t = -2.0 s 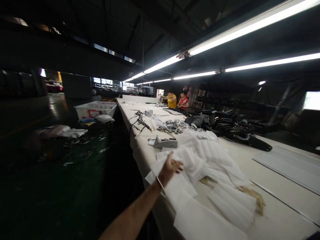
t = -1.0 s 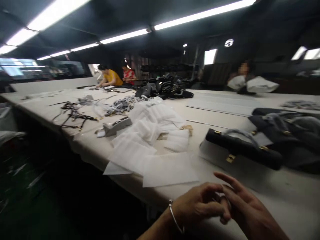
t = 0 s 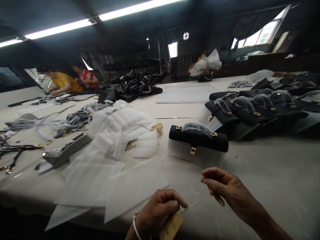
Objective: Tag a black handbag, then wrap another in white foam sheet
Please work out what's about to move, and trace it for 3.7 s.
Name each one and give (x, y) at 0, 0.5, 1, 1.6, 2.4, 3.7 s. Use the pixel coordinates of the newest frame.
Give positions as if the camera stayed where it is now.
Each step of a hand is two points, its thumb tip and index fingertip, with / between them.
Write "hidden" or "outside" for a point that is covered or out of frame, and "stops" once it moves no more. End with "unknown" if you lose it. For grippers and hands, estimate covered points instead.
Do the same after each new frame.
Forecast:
brown paper hang tag with string: (171, 227) (182, 211) (190, 184) (198, 160) (188, 145) (173, 131)
black handbag with gold clasp: (198, 141) (198, 141) (200, 140) (204, 146) (205, 142) (196, 142)
left hand: (181, 205)/(186, 208) (181, 200)/(185, 198) (178, 137)/(180, 127) (189, 130)/(192, 129) (178, 127)/(177, 130) (167, 128)/(170, 128)
right hand: (205, 179)/(203, 176) (204, 198)/(209, 206) (209, 156)/(204, 158) (188, 139)/(188, 148) (185, 138)/(190, 137) (212, 145)/(214, 132)

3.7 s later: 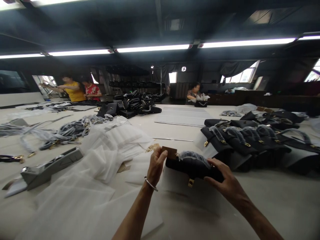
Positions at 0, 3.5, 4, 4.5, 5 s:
brown paper hang tag with string: (170, 153) (212, 149) stops
black handbag with gold clasp: (194, 168) hidden (232, 152) stops
black handbag with gold clasp: (215, 123) (214, 124) (192, 114) (199, 199) (205, 203)
right hand: (209, 173)/(211, 159) (212, 128)/(210, 129) (199, 105)/(204, 108) (198, 158)/(205, 165) (209, 175)/(209, 178)

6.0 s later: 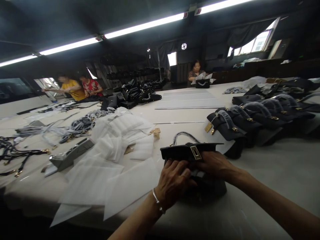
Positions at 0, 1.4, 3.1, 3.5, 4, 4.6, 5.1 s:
black handbag with gold clasp: (194, 170) (192, 180) hidden (187, 173) stops
white foam sheet: (130, 187) (130, 187) (201, 197) (203, 202) (198, 195) (199, 191) (197, 185)
left hand: (198, 184)/(190, 174) (202, 191)/(195, 172) (187, 166)/(188, 165) (198, 171)/(199, 169) (190, 172)/(183, 168) (201, 204)/(200, 183) (194, 195)/(199, 180)
right hand: (193, 163)/(195, 163) (191, 171)/(188, 158) unknown

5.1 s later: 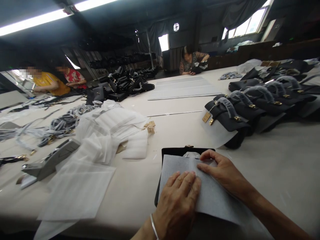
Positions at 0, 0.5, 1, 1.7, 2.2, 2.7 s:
black handbag with gold clasp: (187, 172) (187, 172) (187, 172) (187, 172) (187, 172) (183, 180)
white foam sheet: (199, 187) (195, 187) (194, 186) (182, 175) (192, 179) (189, 186)
left hand: (197, 199)/(201, 180) (195, 201)/(198, 181) (205, 208)/(196, 183) (193, 188)/(197, 185) (193, 185)/(196, 182) (193, 187)/(197, 181)
right hand: (199, 163)/(200, 160) (196, 177)/(191, 178) (194, 179)/(187, 178) (202, 181)/(200, 183) (195, 149)/(187, 138) (192, 161)/(189, 165)

